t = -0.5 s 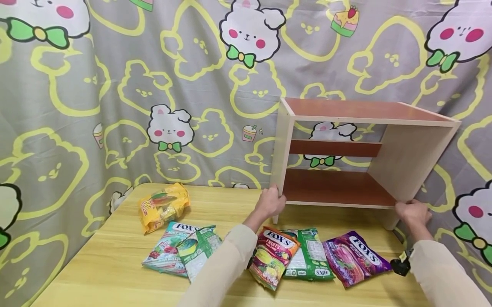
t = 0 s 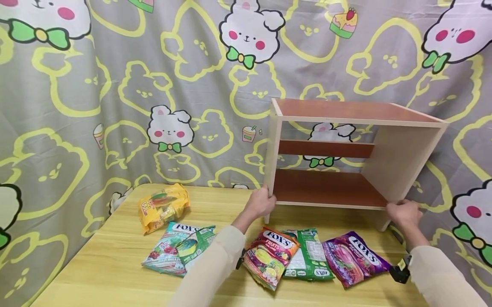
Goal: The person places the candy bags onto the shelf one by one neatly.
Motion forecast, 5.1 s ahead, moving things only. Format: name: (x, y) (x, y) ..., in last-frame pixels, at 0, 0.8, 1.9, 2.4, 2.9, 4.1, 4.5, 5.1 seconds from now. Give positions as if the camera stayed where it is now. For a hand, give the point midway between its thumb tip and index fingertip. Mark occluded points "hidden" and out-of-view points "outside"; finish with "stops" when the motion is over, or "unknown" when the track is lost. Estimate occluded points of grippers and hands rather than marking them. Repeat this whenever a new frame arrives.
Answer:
small wooden shelf with red-brown boards: (344, 160) (315, 159) (270, 156) stops
left hand: (273, 195) (247, 192) (207, 187) (206, 187) (206, 191) stops

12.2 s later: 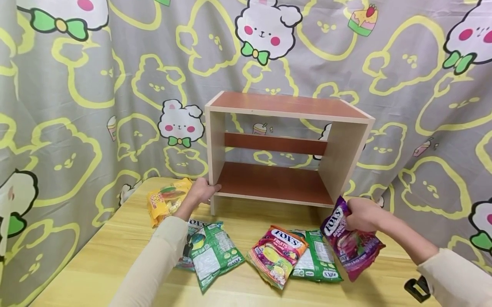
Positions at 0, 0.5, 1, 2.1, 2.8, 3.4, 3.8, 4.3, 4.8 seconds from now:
purple Fox's berries candy bag: (351, 238) (321, 223) (303, 196) (308, 89) (303, 101) (299, 99) (295, 101) (293, 102) (287, 100)
right hand: (352, 223) (320, 209) (299, 178) (322, 71) (321, 82) (318, 86) (321, 94) (318, 98) (286, 98)

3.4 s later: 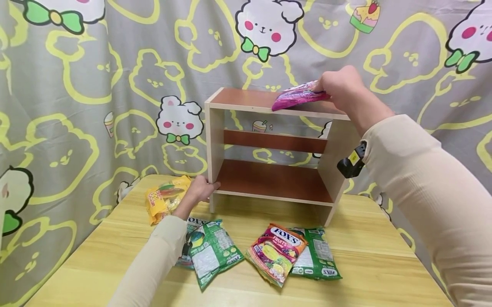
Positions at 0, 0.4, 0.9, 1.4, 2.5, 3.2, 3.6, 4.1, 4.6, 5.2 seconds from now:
purple Fox's berries candy bag: (301, 96) (296, 99) (294, 99) (289, 98) (273, 95) (242, 93) (234, 92) stops
right hand: (320, 83) (323, 91) (320, 96) (288, 95) (269, 110) (236, 107) (229, 107) (227, 107) (227, 106) (231, 99)

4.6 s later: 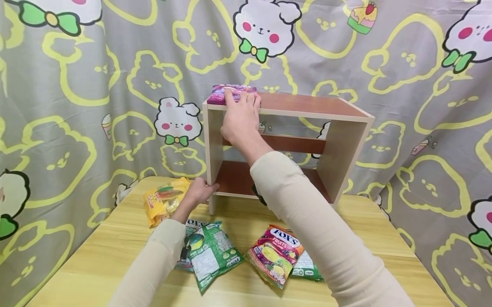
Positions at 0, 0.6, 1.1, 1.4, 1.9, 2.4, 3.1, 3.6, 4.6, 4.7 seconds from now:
right hand: (226, 107) (230, 100) (253, 86) (268, 95) (283, 147) (291, 200) (297, 238) (297, 242) stops

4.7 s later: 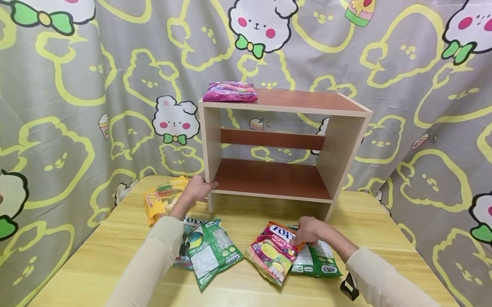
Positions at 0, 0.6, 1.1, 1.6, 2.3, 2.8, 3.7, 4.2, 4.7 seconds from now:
orange and red Fox's fruits candy bag: (275, 252) (275, 252) (273, 248) (271, 244) (269, 232) stops
right hand: (296, 242) (297, 240) (292, 238) (285, 239) (279, 221) (280, 217) (274, 218) (277, 223) (275, 222)

